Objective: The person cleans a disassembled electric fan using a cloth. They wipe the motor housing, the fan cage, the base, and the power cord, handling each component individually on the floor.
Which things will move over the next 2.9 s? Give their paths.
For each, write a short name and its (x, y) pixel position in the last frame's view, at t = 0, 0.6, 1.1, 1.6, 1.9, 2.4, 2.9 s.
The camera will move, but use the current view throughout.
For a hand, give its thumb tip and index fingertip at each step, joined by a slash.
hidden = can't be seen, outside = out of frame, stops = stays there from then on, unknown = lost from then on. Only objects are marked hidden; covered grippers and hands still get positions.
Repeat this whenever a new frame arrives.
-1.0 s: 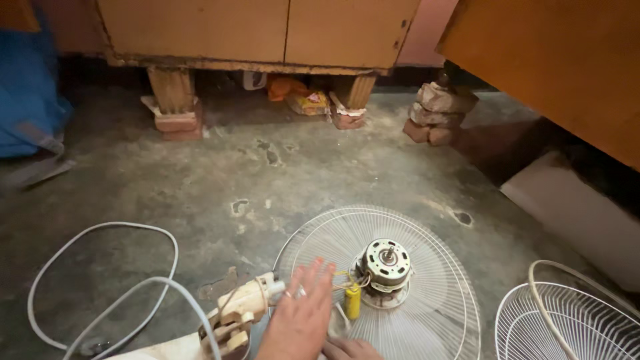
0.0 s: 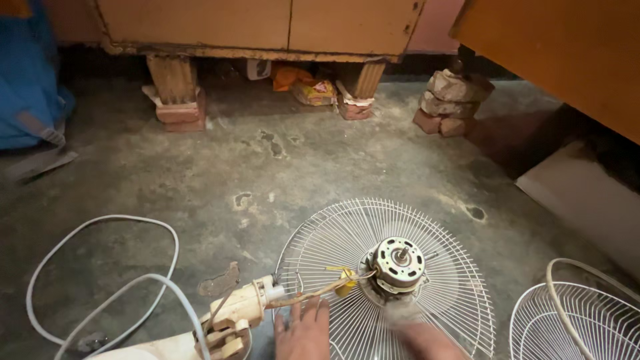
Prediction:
dirty grey cleaning cloth: (402, 314) (420, 311) (398, 323) (418, 308) (453, 298) (453, 313) (441, 290)
left hand: (326, 327)/(322, 299) outside/(335, 291) outside/(331, 292) outside/(334, 287) outside/(335, 284) outside/(332, 296) (346, 325)/(342, 281)
right hand: (421, 334)/(423, 301) (418, 345)/(411, 319) (419, 358)/(413, 351) (413, 349)/(407, 331) (462, 321)/(454, 306) (464, 320)/(463, 304) (447, 318)/(435, 291)

